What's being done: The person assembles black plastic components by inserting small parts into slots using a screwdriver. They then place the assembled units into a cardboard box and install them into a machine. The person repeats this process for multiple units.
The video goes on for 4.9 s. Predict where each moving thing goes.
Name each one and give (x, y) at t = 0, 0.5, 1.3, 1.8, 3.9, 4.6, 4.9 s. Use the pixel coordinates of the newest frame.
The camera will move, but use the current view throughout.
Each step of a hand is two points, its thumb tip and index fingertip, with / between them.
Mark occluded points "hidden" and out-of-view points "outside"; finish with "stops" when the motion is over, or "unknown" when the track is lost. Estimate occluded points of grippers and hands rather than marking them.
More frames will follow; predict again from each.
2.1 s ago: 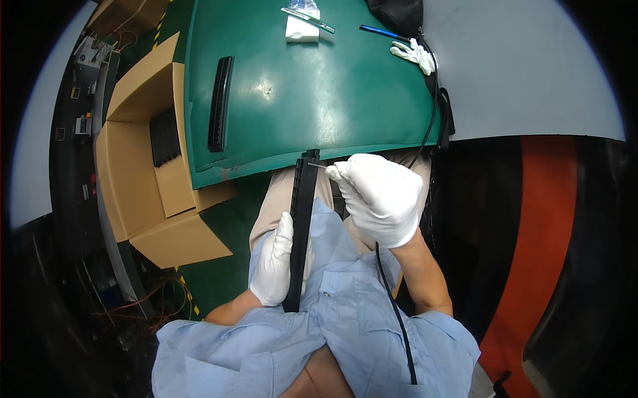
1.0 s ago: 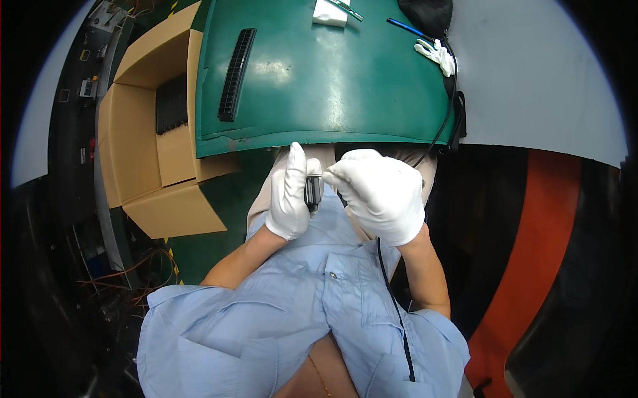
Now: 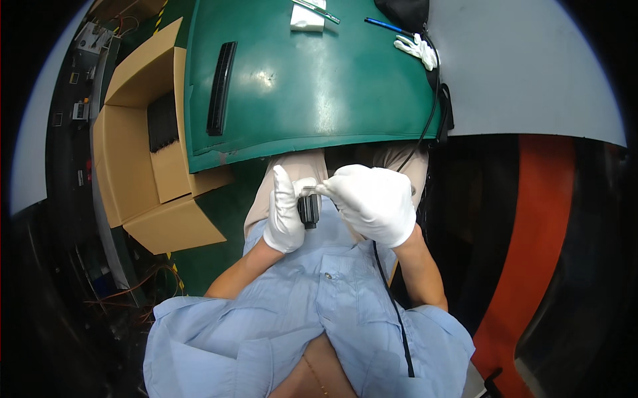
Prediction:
black plastic grille: (309, 210) (312, 151) (281, 149) (276, 146) (308, 201) (313, 211) (273, 195)
yellow-handled screwdriver: (321, 189) (370, 196) (295, 187) (301, 230) (322, 192) (326, 193) (331, 128)
left hand: (265, 167)/(315, 207) (345, 126)/(307, 67) (282, 109)/(299, 126) (274, 102)/(290, 128) (286, 152)/(306, 201) (285, 165)/(320, 208) (229, 144)/(272, 192)
right hand: (333, 193)/(332, 183) (334, 187)/(342, 172) (310, 193)/(302, 185) (317, 235)/(305, 226) (346, 200)/(333, 190) (350, 199)/(333, 189) (342, 132)/(335, 130)

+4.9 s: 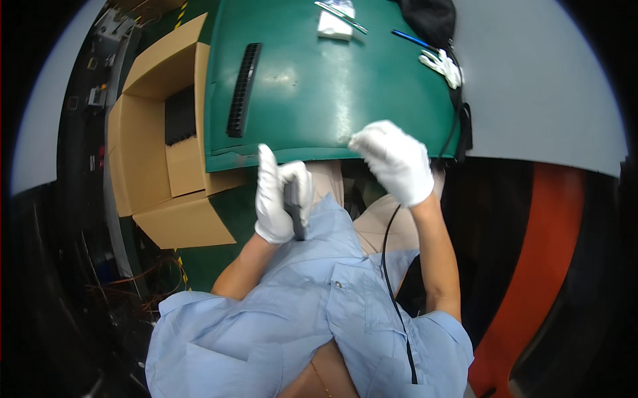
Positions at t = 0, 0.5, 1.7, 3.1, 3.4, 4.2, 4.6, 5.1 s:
black plastic grille: (294, 207) (275, 184) (340, 167) (328, 201) (332, 191) (319, 198) (315, 194) (313, 181)
black plastic grille: (243, 90) (243, 90) (238, 78) (320, 198) (328, 194) (316, 202) (310, 198) (306, 189)
yellow-handled screwdriver: (355, 142) (394, 89) stops
left hand: (254, 152)/(293, 203) (221, 108)/(222, 146) (244, 97)/(228, 92) (318, 202)/(351, 183) (283, 160)/(274, 116) (278, 131)/(282, 118) (272, 124)/(280, 119) (255, 120)/(276, 122)
right hand: (366, 148)/(360, 145) (373, 93)/(373, 83) (342, 191)/(343, 192) (333, 232)/(322, 212) (332, 241)/(328, 213) (362, 187)/(318, 205) (322, 238)/(321, 211) (322, 236)/(341, 189)

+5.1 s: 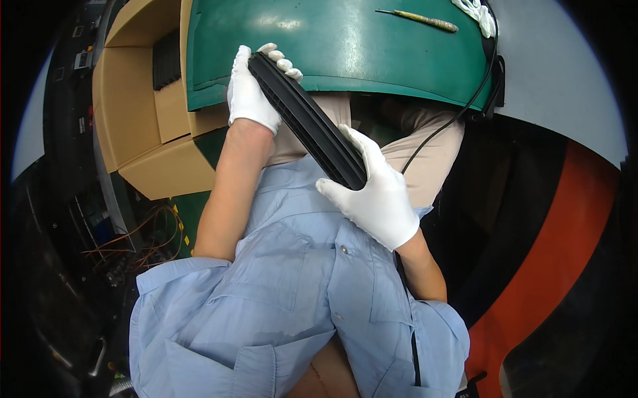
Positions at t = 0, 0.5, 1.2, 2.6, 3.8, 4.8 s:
left hand: (244, 47)/(269, 48) (240, 48)/(254, 43) (235, 48)/(248, 44) (222, 46)/(247, 42) (216, 47)/(247, 44) (199, 57)/(245, 45)
right hand: (322, 183)/(348, 127) (323, 180)/(353, 122) (327, 173)/(353, 115) (342, 176)/(358, 124) (348, 182)/(360, 131) (351, 181)/(363, 133)

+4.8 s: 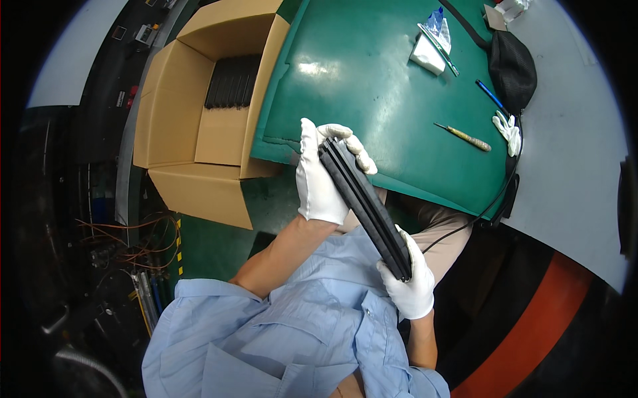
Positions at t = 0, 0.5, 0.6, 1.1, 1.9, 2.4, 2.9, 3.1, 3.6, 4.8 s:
black plastic grille: (372, 205) (371, 205) (368, 204) (375, 212) (370, 208) (371, 208) (371, 210) (367, 207) (359, 208) (207, 91)
black plastic grille: (360, 212) (361, 212) (358, 211) (365, 218) (361, 216) (362, 215) (361, 217) (357, 214) (349, 214) (200, 92)
left hand: (296, 123)/(341, 134) (293, 121)/(349, 129) (283, 123)/(349, 126) (322, 123)/(348, 128) (311, 116)/(330, 125) (315, 117)/(336, 129) (312, 124)/(338, 130) (304, 123)/(333, 128) (305, 124)/(329, 128) (206, 88)/(198, 85)
right hand: (380, 265)/(402, 230) (386, 262)/(405, 229) (389, 265)/(402, 227) (381, 271)/(399, 234) (375, 263)/(416, 223) (376, 263)/(408, 224) (376, 268)/(401, 231) (374, 267)/(397, 230) (369, 285)/(384, 235) (341, 183)/(350, 168)

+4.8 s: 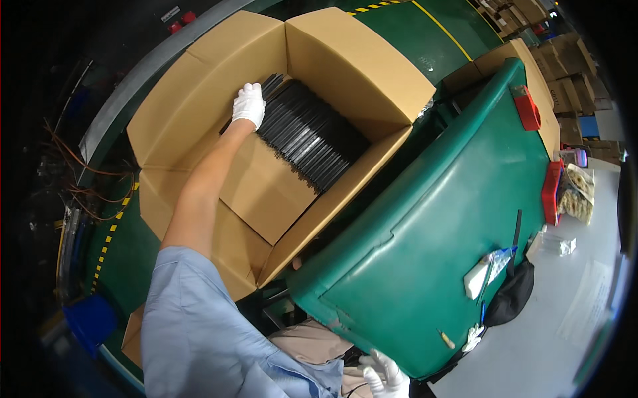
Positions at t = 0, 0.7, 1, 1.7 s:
left hand: (260, 99)/(255, 90) (272, 90)/(268, 77) (281, 92)/(275, 76) (303, 86)/(289, 78)
right hand: (366, 371)/(372, 352) (384, 369)/(388, 353) (385, 365)/(389, 349) outside

